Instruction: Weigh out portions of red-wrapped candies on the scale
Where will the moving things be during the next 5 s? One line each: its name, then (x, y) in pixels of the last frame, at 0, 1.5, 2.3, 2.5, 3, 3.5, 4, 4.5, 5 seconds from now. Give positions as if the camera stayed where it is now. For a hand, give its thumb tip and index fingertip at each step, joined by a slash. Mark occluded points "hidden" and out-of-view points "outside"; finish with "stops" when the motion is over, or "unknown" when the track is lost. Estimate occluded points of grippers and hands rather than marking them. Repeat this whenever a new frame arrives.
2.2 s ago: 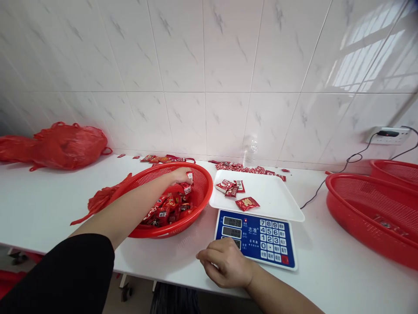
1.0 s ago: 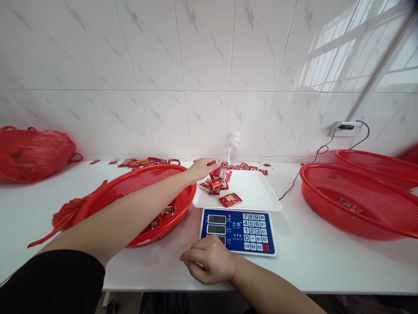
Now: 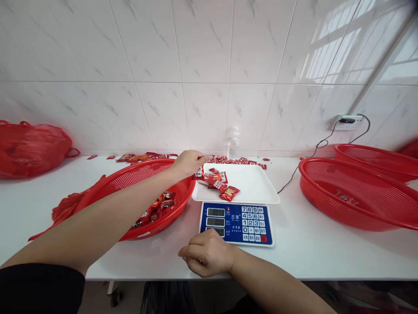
dark red wrapped candy: hidden (198, 213) (199, 227) (200, 228) (201, 228) stops
handful of red-wrapped candies: (216, 181) (216, 181) (216, 181) (213, 181) (224, 177) (229, 171) (246, 173) (243, 184) (224, 198)
left hand: (212, 158)/(198, 167) (198, 196)/(195, 205) (205, 210)/(200, 217) (205, 210)/(201, 218) (206, 210)/(202, 218) (206, 210)/(202, 218) (206, 210)/(202, 219) (208, 210)/(207, 215) (208, 207)/(216, 200)
right hand: (188, 260)/(180, 258) (213, 210)/(209, 209) (210, 185)/(213, 170) (205, 189)/(207, 171) (219, 174)/(218, 170) (224, 163)/(226, 158) (240, 165)/(240, 160) (236, 177)/(237, 171) (212, 200)/(209, 188)

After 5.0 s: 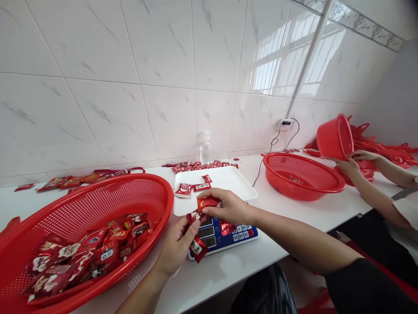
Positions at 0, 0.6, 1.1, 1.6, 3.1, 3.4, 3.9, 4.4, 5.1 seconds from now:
handful of red-wrapped candies: (212, 208) (208, 196) (192, 192) (196, 198) (189, 191) (201, 170) (284, 163) hidden hidden
small bunch of red and orange candies: hidden hidden hidden hidden (206, 194) (206, 194) (206, 194) (206, 194) (198, 194)
left hand: (199, 222)/(204, 211) (200, 224)/(204, 225) (201, 225)/(203, 229) stops
right hand: (204, 213)/(197, 201) (202, 199)/(196, 192) (186, 195)/(187, 181) (192, 205)/(186, 195) (184, 201)/(182, 186) (196, 174)/(198, 163) (280, 159)/(287, 151) unknown

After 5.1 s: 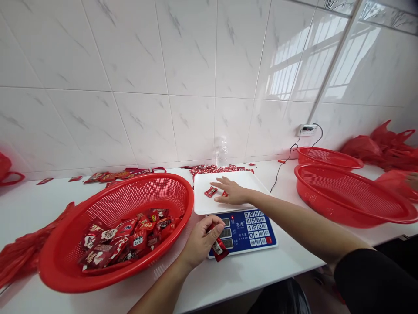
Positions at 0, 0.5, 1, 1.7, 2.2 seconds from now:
dark red wrapped candy: (219, 249) (220, 250) (220, 249) (220, 248) (218, 240)
left hand: (224, 225)/(224, 228) (226, 225)/(225, 230) (226, 225)/(225, 228) (225, 224)/(225, 228) (218, 223)/(215, 232)
right hand: (215, 202)/(211, 185) (212, 199)/(210, 191) (218, 192)/(217, 188) (316, 171)/(317, 169) (228, 245)/(223, 224)

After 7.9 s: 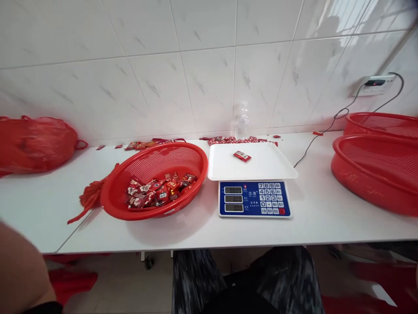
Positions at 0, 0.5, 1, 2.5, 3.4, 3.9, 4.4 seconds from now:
handful of red and yellow wrapped candies: hidden (165, 188) (159, 169) (221, 155) (221, 155) (222, 158) (228, 156)

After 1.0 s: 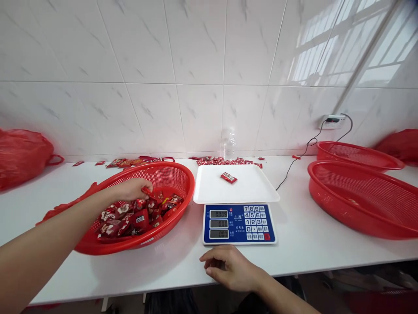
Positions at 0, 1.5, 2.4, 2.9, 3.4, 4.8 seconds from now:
handful of red and yellow wrapped candies: (146, 191) (211, 179) (211, 179) (211, 181) (217, 180) (217, 180)
left hand: (149, 198)/(147, 196) (219, 213)/(229, 191) (205, 191)/(208, 184) (210, 200)/(212, 195) (214, 205)/(216, 192) (208, 201)/(206, 181)
right hand: (210, 273)/(200, 264) (230, 208)/(223, 200) (215, 187)/(208, 187) (226, 185)/(215, 183) (248, 179)/(243, 173) (209, 178)/(212, 174)

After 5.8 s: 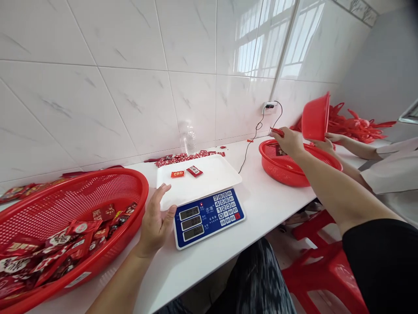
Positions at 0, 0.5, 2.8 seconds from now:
left hand: (174, 207)/(168, 187) (174, 208)/(166, 189) (56, 238)/(60, 209)
right hand: (272, 133)/(276, 137) (264, 152)/(269, 147) unknown

